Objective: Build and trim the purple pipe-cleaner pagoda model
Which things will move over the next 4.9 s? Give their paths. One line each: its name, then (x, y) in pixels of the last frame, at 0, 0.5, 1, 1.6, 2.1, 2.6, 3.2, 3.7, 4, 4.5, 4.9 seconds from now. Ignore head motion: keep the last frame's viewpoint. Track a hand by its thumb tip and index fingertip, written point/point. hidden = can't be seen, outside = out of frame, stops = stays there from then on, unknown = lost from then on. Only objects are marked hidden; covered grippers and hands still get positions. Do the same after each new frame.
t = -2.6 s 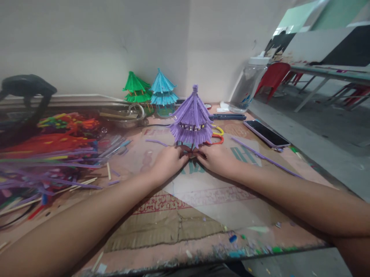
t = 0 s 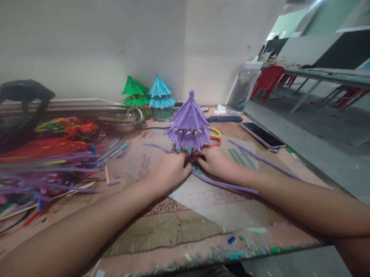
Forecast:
long purple pipe cleaner: (223, 185) (215, 185) (209, 192) (223, 179) (205, 192) (170, 178) (188, 164) (162, 147) (158, 146) stops
left hand: (187, 163)/(185, 163) (185, 161)/(186, 161) (182, 163)/(185, 160) (195, 163)/(189, 159) (184, 161)/(184, 162) (180, 159)/(178, 164) (177, 158)/(176, 163) (174, 161)/(175, 162) (180, 160)/(181, 160) (183, 155)/(186, 154) (186, 153)/(183, 151)
right hand: (195, 158)/(192, 158) (196, 156)/(198, 158) (199, 155)/(196, 155) (196, 155)/(196, 156) (196, 156)/(197, 156) (195, 155)/(195, 155) (194, 155)/(196, 156) (195, 157)/(194, 156) (205, 152)/(203, 154) (202, 149)/(201, 153) (202, 150)/(203, 151)

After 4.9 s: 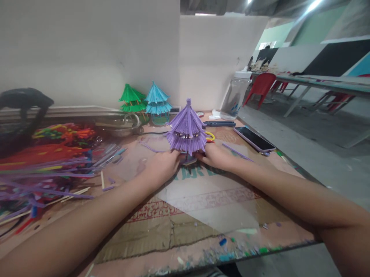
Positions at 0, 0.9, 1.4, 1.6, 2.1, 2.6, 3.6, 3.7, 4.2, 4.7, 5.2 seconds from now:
long purple pipe cleaner: (153, 150) (173, 159) (216, 153) (215, 153) (219, 158) (212, 156) (195, 152) (196, 152) (195, 152) (196, 150) (202, 141)
left hand: (181, 157)/(178, 155) (177, 155)/(178, 159) (175, 156)/(175, 156) (178, 161)/(175, 158) (188, 164)/(189, 161) (190, 164)/(191, 162) (178, 156)/(180, 155) (178, 157)/(180, 155) (177, 154)/(179, 156) (178, 157)/(180, 158) (175, 156)/(177, 156)
right hand: (197, 154)/(198, 155) (203, 157)/(204, 156) (229, 154)/(229, 157) (227, 155)/(229, 158) (237, 162)/(238, 165) unknown

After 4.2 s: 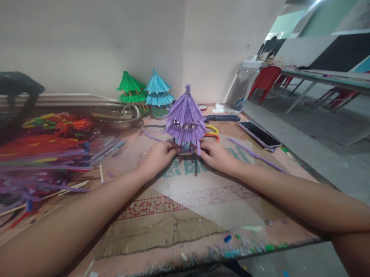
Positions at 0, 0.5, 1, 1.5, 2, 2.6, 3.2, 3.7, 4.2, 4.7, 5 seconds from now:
long purple pipe cleaner: (198, 146) (199, 145) (206, 135) (187, 153) (189, 146) (174, 156) (172, 153) (175, 146) (175, 143) hidden hidden
left hand: (179, 149)/(181, 150) (181, 151)/(182, 152) (178, 151)/(179, 150) (177, 151)/(178, 151) (177, 150)/(179, 151) (177, 151)/(180, 151) (187, 164)/(185, 159) (184, 161)/(184, 158) (181, 154)/(179, 156) (182, 151)/(173, 151) (181, 152)/(175, 153)
right hand: (196, 151)/(196, 155) (196, 150)/(198, 151) (199, 152)/(199, 154) (189, 165)/(187, 165) (197, 161)/(197, 153) (195, 158)/(190, 163) (192, 159)/(187, 161) (194, 154)/(191, 154) stops

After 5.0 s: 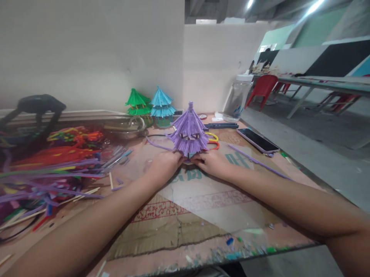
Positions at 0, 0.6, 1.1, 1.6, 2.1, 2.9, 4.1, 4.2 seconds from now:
left hand: (183, 159)/(177, 160) (182, 158)/(178, 158) (184, 159)/(183, 160) (184, 160)/(184, 162) (183, 158)/(180, 161) (185, 163)/(186, 160) (185, 163)/(184, 163) (185, 161)/(184, 163)
right hand: (194, 162)/(190, 161) (193, 162)/(190, 162) (193, 160)/(190, 160) (194, 156)/(191, 159) (193, 156)/(187, 157) (194, 158)/(193, 162) (195, 160)/(198, 164) (195, 159)/(196, 162)

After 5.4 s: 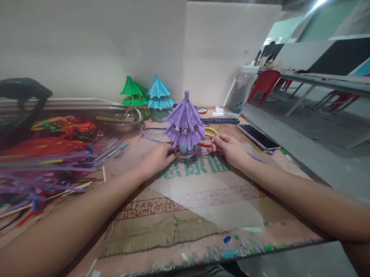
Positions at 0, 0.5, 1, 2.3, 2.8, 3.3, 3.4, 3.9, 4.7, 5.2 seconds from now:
purple pipe-cleaner pagoda: (186, 126) (184, 126) (184, 127) (184, 128) (184, 127) (187, 127) (188, 127) (191, 129) stops
left hand: (177, 154)/(176, 155) (173, 150)/(173, 151) (184, 157)/(179, 157) (185, 153)/(180, 156) (185, 152)/(181, 155) (178, 159)/(175, 159) (178, 159)/(175, 159) (181, 158)/(178, 160) (183, 158)/(180, 159) (174, 153)/(170, 153)
right hand: (213, 137)/(214, 145) (202, 153)/(200, 150) (192, 154)/(189, 156) (191, 154)/(194, 159) (190, 155)/(194, 161) (192, 154)/(195, 156) (193, 154)/(196, 157) (195, 156)/(200, 161) (196, 156)/(204, 161) (198, 155)/(201, 157)

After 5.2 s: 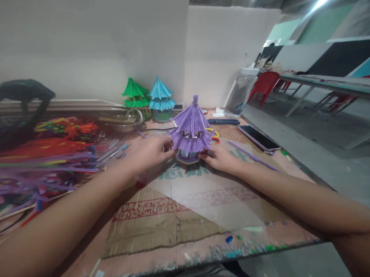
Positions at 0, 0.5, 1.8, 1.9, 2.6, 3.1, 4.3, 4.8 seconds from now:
long purple pipe cleaner: hidden hidden hidden hidden hidden (212, 164) hidden (194, 155)
right hand: (199, 155)/(202, 158) (200, 155)/(199, 155) (197, 159)/(197, 158) (195, 160)/(197, 158) (197, 158)/(205, 162) (210, 165)/(203, 166) (217, 166)/(215, 171) (197, 170)/(194, 162)

